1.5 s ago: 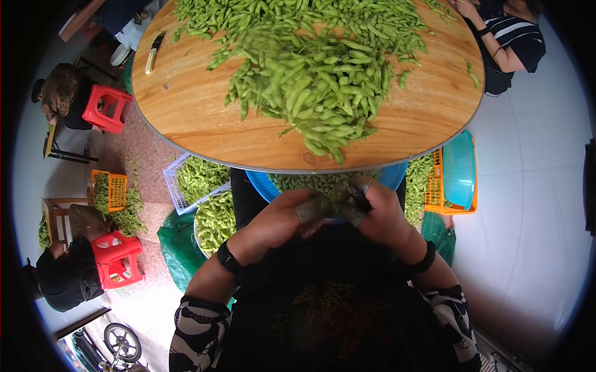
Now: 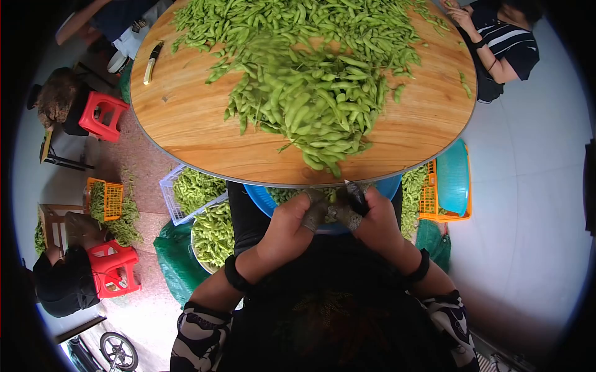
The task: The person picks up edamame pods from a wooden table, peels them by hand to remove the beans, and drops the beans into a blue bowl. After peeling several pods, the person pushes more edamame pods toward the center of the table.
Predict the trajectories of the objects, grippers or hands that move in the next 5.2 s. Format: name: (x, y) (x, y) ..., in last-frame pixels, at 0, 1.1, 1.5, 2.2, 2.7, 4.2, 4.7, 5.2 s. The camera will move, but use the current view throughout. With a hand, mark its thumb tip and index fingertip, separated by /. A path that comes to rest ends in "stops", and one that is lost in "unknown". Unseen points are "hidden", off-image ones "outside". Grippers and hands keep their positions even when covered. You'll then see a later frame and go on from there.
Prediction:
green edamame pod: hidden hidden hidden (334, 174) (332, 185) (329, 197) (329, 207) (329, 204)
left hand: (320, 211)/(326, 202) (315, 219)/(314, 213) (309, 216)/(308, 210) (246, 201)/(241, 180) (320, 203)/(326, 195) (318, 214)/(321, 218) (316, 232)/(326, 223) (316, 228)/(326, 222)
right hand: (335, 214)/(342, 201) (342, 208)/(345, 200) (343, 213)/(352, 204) (349, 191)/(356, 173) (353, 204)/(352, 183) (347, 209)/(349, 193) (336, 223)/(345, 205) (335, 220)/(344, 206)

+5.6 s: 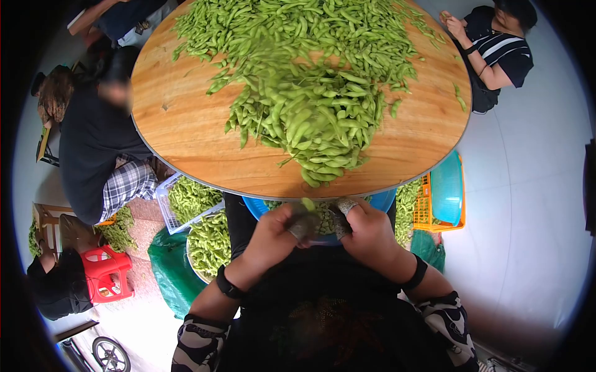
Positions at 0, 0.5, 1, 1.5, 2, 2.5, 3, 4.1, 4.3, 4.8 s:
green edamame pod: hidden hidden (335, 166) (321, 182) (331, 207) (323, 209) (318, 217) (315, 222) (317, 221) (297, 217)
left hand: (310, 224)/(315, 219) (201, 201)/(192, 193) (331, 198)/(337, 196) (315, 202)/(323, 189) (319, 226)/(328, 214) (311, 220)/(317, 211) (304, 222)/(316, 219) (306, 228)/(320, 222) (307, 236)/(319, 237) (302, 227)/(306, 227)
right hand: (341, 226)/(339, 206) (361, 177)/(361, 165) (356, 183)/(359, 170) (347, 229)/(345, 203) (347, 229)/(334, 206) (334, 223)/(321, 212) (332, 227)/(321, 225) (319, 229)/(320, 222) (321, 225)/(322, 219) (333, 219)/(323, 203)

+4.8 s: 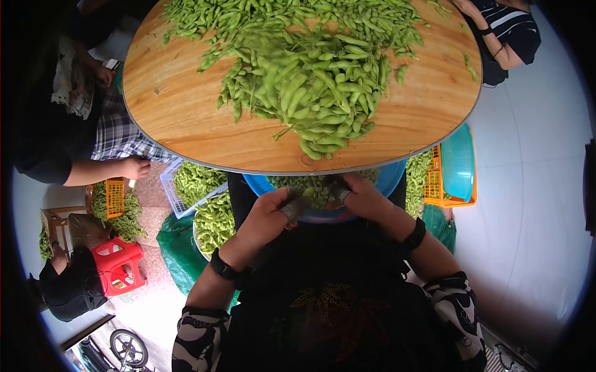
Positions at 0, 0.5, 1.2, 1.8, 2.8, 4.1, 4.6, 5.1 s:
green edamame pod: (298, 193) (287, 204) (314, 179) (324, 178) (328, 193) hidden hidden hidden
green edamame pod: hidden hidden hidden hidden hidden (345, 166) (333, 170) (334, 188)
left hand: (304, 203)/(309, 203) (289, 224)/(297, 206) (308, 201)/(313, 185) (314, 190)/(313, 184) (322, 218)/(325, 214) (332, 186)/(341, 186) (322, 193)/(331, 176) (320, 200)/(330, 197)
right hand: (338, 194)/(327, 177) (350, 203)/(344, 191) (339, 214)/(321, 181) (339, 200)/(322, 174) (343, 204)/(343, 182) (364, 180)/(360, 159) (354, 199)/(341, 175) (352, 201)/(331, 199)

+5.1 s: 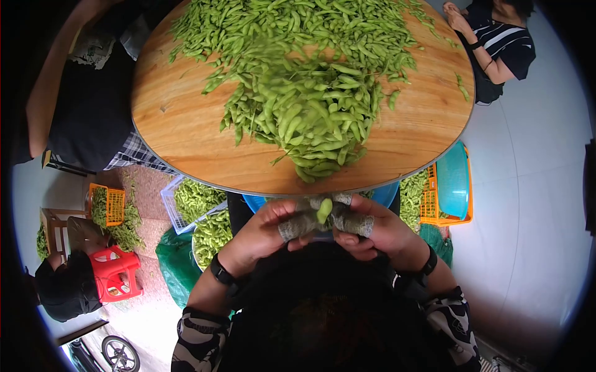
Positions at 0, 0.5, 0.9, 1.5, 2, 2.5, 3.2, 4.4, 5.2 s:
green edamame pod: hidden hidden hidden hidden hidden (365, 136) (340, 168) (324, 197) (287, 192)
left hand: (311, 221)/(321, 218) (312, 213)/(320, 221) (308, 238)/(311, 234) (204, 202)/(189, 182) (315, 196)/(321, 171) (346, 162)/(351, 144) (328, 199)/(337, 180) (321, 227)/(322, 223) (274, 206)/(282, 189)
right hand: (340, 222)/(321, 220) (340, 225)/(328, 207) (333, 227)/(338, 203) (356, 173)/(361, 159) (360, 155)/(363, 137) (376, 145)/(373, 128) (355, 194)/(353, 167) (348, 230)/(333, 211) (376, 162)/(374, 146)

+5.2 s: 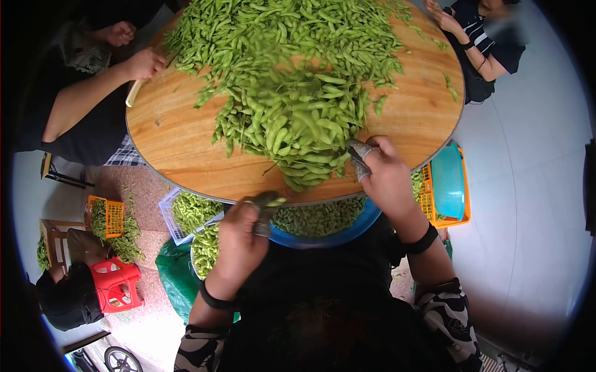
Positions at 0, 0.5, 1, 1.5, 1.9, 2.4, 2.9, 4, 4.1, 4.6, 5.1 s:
green edamame pod: hidden (327, 180) (303, 201) (312, 206) (309, 202) (308, 219) (315, 210) (308, 210) (310, 209) (268, 213) hidden
green edamame pod: (355, 156) (355, 156) (355, 156) (355, 156) (355, 156) (355, 156) (355, 156) (355, 156) (355, 156) (355, 156) (350, 171)
left hand: (264, 215)/(271, 199) (267, 214)/(272, 194) (303, 225)/(309, 207) (298, 222)/(307, 206) (303, 217)/(310, 207) (297, 225)/(311, 227) (302, 226)/(300, 218) (302, 243)/(303, 231) (302, 243)/(303, 231) (254, 234)/(265, 223) (244, 217)/(243, 203)
right hand: (363, 168)/(360, 153) (337, 200)/(334, 186) (326, 225)/(315, 197) (330, 227)/(310, 197) (330, 227)/(313, 199) (325, 226)/(309, 223) (330, 228)/(316, 216) (326, 237)/(324, 221) (324, 234)/(326, 220) (335, 221)/(339, 201) (362, 183)/(372, 170)

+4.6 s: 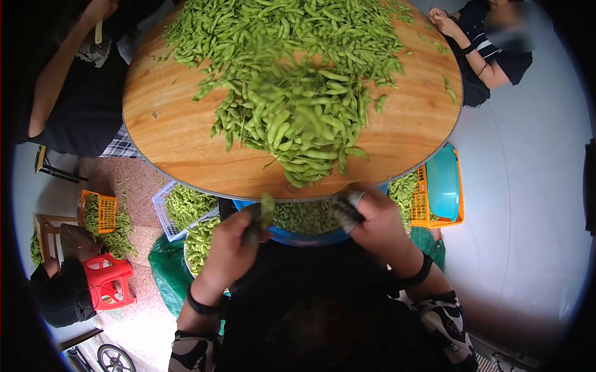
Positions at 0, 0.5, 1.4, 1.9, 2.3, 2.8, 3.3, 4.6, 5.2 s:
green edamame pod: (355, 153) (352, 168) (311, 202) (310, 211) (314, 206) (317, 207) (318, 212) hidden hidden
left hand: (253, 229)/(264, 218) (244, 212)/(244, 197) (300, 221)/(308, 209) (298, 216)/(309, 219) (297, 220)/(298, 212) (302, 219)/(300, 217) (301, 206)/(314, 233) (201, 210)/(186, 193) (316, 194)/(318, 164)
right hand: (336, 217)/(341, 197) (363, 180)/(374, 167) (328, 225)/(315, 193) (328, 218)/(311, 213) (326, 224)/(313, 208) (333, 221)/(321, 205) (327, 231)/(315, 219) (346, 177)/(350, 163) (348, 182)/(350, 171)

